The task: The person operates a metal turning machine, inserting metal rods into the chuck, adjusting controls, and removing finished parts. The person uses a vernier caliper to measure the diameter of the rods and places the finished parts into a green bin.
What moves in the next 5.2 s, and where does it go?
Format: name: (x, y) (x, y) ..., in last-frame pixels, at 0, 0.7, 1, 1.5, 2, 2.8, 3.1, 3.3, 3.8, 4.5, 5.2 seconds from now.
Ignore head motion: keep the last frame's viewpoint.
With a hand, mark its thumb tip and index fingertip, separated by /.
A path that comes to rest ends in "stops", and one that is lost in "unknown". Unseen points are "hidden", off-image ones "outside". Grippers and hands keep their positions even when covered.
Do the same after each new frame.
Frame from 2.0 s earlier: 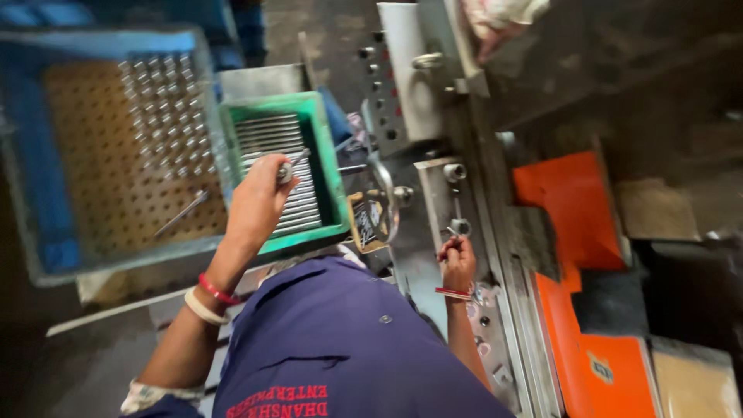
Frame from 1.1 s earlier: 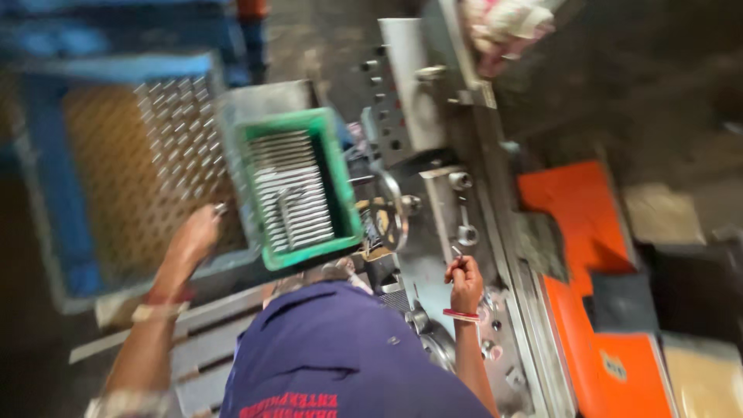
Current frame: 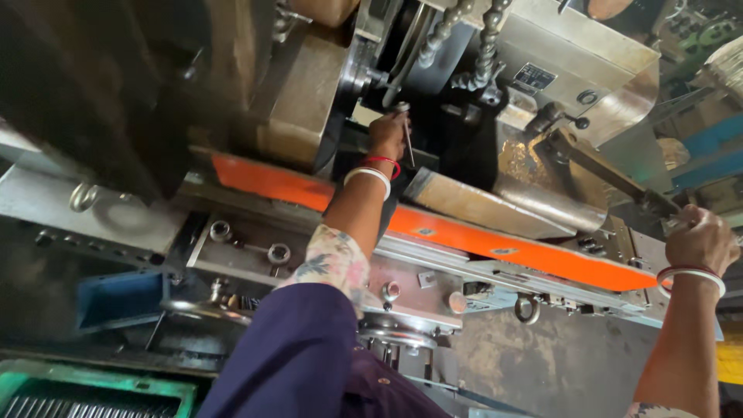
steel rod with clamp-on drive dog: (407, 135) (414, 111) (421, 107) (421, 102) (423, 101) (423, 100) (421, 96) (421, 96) (421, 96) (421, 96) hidden
long tailstock lever with wrapped grip: (615, 178) (629, 189) (631, 186) (633, 187) (637, 187) (626, 185) (623, 186) (616, 184) stops
left hand: (411, 98)/(412, 104) (399, 89)/(401, 87) (401, 86)/(403, 85) (400, 89)/(402, 86) (404, 87)/(406, 85) (403, 93)/(403, 89) (399, 96)/(389, 91) (396, 97)/(393, 100) (416, 100)/(414, 113) (122, 361)/(109, 339) (191, 365)/(163, 345)
right hand: (688, 212)/(686, 217) (701, 213)/(683, 245) (705, 213)/(691, 237) (705, 217)/(702, 240) (704, 214)/(699, 240) (690, 229)/(696, 244) (683, 222)/(696, 243) (677, 222)/(693, 243) (655, 248)/(671, 231) (256, 273)/(242, 230) (394, 367)/(403, 368)

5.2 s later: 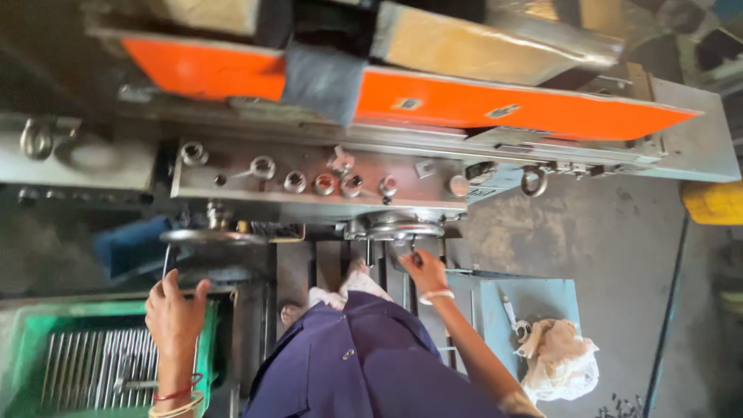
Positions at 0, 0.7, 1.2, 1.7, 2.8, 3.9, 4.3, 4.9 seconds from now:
chrome feed handwheel: (397, 230) (416, 221) (411, 220) stops
left hand: (206, 286)/(174, 274) (212, 272)/(176, 275) (200, 270)/(177, 275) stops
right hand: (401, 258)/(411, 258) (412, 234)/(417, 234) (391, 231)/(395, 230) (388, 234)/(392, 233) (393, 235)/(397, 234) stops

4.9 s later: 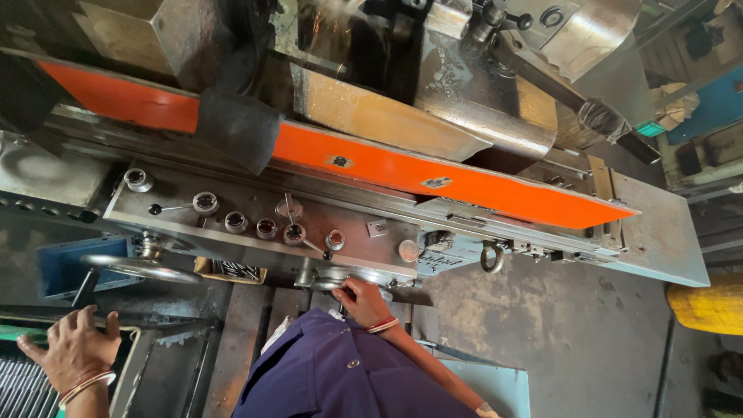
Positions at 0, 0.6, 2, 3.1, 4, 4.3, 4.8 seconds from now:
steel rod with clamp-on drive dog: hidden hidden hidden hidden (337, 3) (337, 3) (348, 15)
left hand: (113, 303)/(86, 304) (105, 311)/(86, 304) (118, 308)/(92, 307) (141, 304)/(108, 285) (313, 20)/(315, 11) (348, 12)/(350, 20) outside/(359, 9)
right hand: (335, 293)/(343, 292) (335, 292)/(344, 291) (315, 309)/(323, 307) (291, 330)/(301, 327) (546, 227)/(544, 206) (618, 166)/(667, 142) (615, 170)/(646, 176)

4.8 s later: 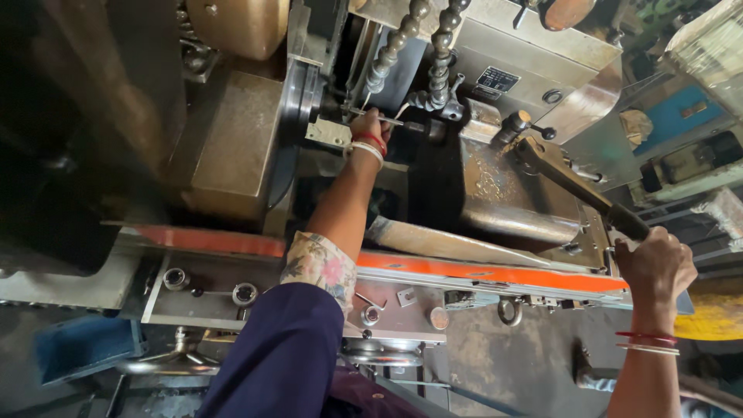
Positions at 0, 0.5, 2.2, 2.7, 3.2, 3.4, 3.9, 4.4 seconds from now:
steel rod with clamp-on drive dog: (381, 118) (380, 118) hidden outside outside outside outside outside
silver micrometer: hidden hidden outside outside (268, 408) outside outside outside
right hand: (621, 241)/(648, 247) (621, 244)/(653, 247) outside (461, 406)/(456, 417) (285, 365)/(281, 356) (259, 365)/(245, 360) (269, 354)/(245, 344) (277, 352)/(254, 346)

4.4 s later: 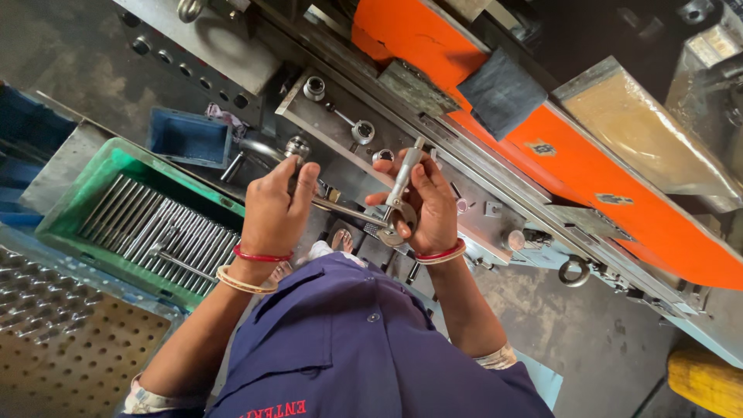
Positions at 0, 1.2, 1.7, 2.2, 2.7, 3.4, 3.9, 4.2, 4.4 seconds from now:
steel rod with clamp-on drive dog: (341, 208) (359, 229) (359, 233) (364, 240) (358, 236) (361, 233) (375, 239) (379, 241) (382, 243)
silver micrometer: (401, 189) (413, 205) (411, 208) (418, 216) (414, 215) (411, 208) (405, 206) (400, 203) (399, 202)
left hand: (315, 163)/(310, 177) (337, 187)/(328, 193) (340, 192)/(331, 201) (344, 195)/(337, 205) (340, 190)/(334, 205) (337, 187)/(332, 202) (350, 193)/(345, 208) (357, 197)/(351, 206) (359, 199)/(351, 213)
right hand: (426, 162)/(405, 151) (439, 182)/(417, 172) (439, 186)/(417, 176) (444, 193)/(418, 181) (442, 192)/(415, 184) (438, 183)/(413, 174) (431, 181)/(399, 169) stops

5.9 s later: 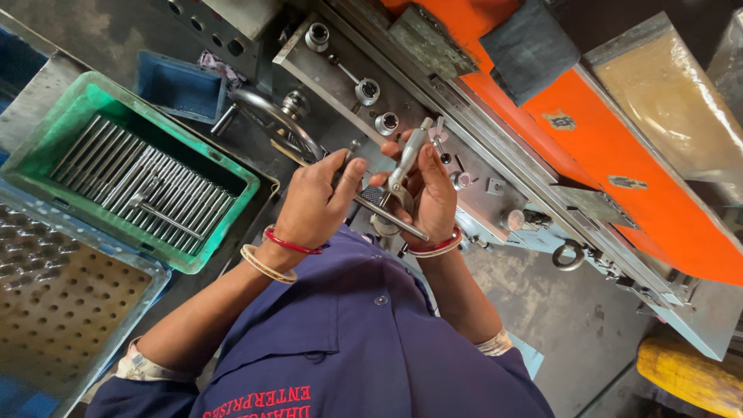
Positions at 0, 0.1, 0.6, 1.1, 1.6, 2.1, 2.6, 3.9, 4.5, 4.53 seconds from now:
steel rod with clamp-on drive dog: (382, 214) (384, 214) (384, 217) (389, 220) (387, 222) (387, 226) (387, 228) (391, 235) (382, 233) (382, 234)
silver micrometer: (402, 173) (401, 172) (399, 173) (402, 175) (405, 176) (401, 178) (404, 180) (393, 181) (382, 183) (382, 183)
left hand: (362, 162)/(352, 176) (363, 163)/(354, 173) (364, 167)/(352, 174) (368, 170)/(364, 174) (365, 170)/(356, 177) (365, 172)/(358, 178) (367, 175)/(355, 181) (358, 179)/(358, 182) (344, 172)/(350, 184) (344, 172)/(350, 184)
right hand: (439, 148)/(407, 135) (435, 147)/(406, 131) (435, 148)/(403, 133) (438, 151)/(405, 133) (444, 153)/(412, 144) (437, 156)/(408, 138) (448, 159)/(412, 148) (431, 158)/(401, 147) (420, 159)/(393, 151) (420, 159)/(392, 150)

